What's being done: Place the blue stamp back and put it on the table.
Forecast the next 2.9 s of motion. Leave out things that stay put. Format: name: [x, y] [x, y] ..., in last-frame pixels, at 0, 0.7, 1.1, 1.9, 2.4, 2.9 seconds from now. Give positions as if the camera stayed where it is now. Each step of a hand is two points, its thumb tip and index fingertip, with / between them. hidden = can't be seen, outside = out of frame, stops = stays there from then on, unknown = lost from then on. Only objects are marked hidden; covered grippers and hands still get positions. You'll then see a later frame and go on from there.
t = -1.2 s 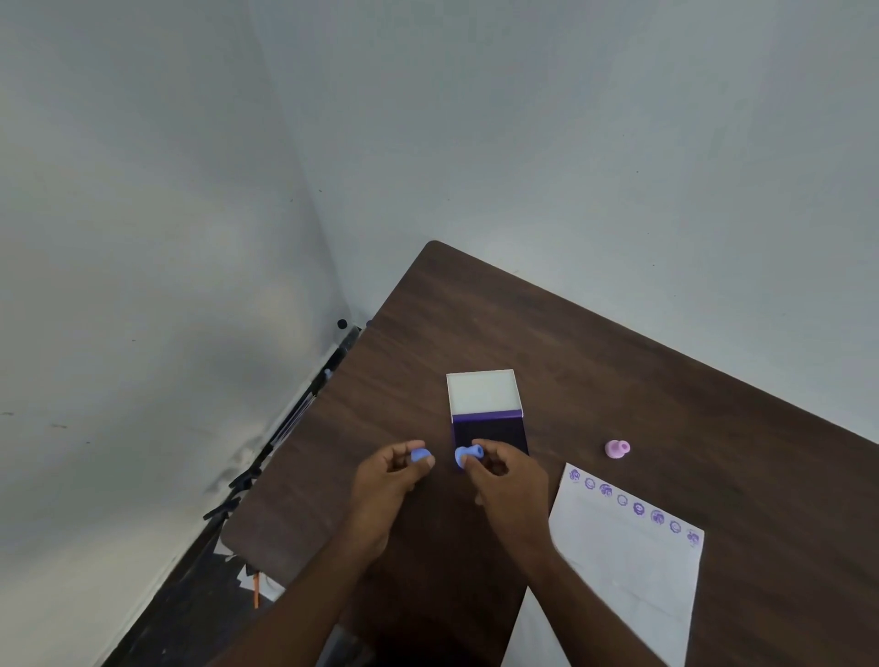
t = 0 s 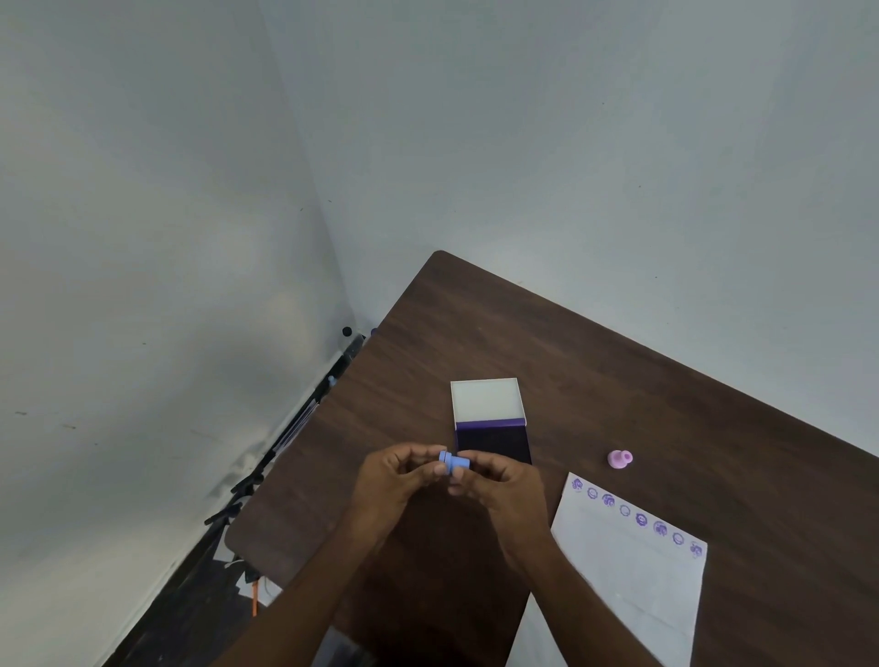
blue stamp: [459, 463] [466, 461] [502, 451] [609, 442] stops
blue stamp cap: [445, 459] [452, 461] [490, 451] hidden hidden hidden
left hand: [445, 467]/[445, 448] [452, 476]/[448, 448] [477, 474]/[474, 446] [569, 454]/[566, 444] [566, 451]/[565, 445] [583, 414]/[574, 398]
right hand: [455, 474]/[458, 460] [462, 470]/[465, 455] [499, 454]/[508, 448] [605, 442]/[608, 444] [594, 451]/[602, 441] [617, 422]/[639, 404]

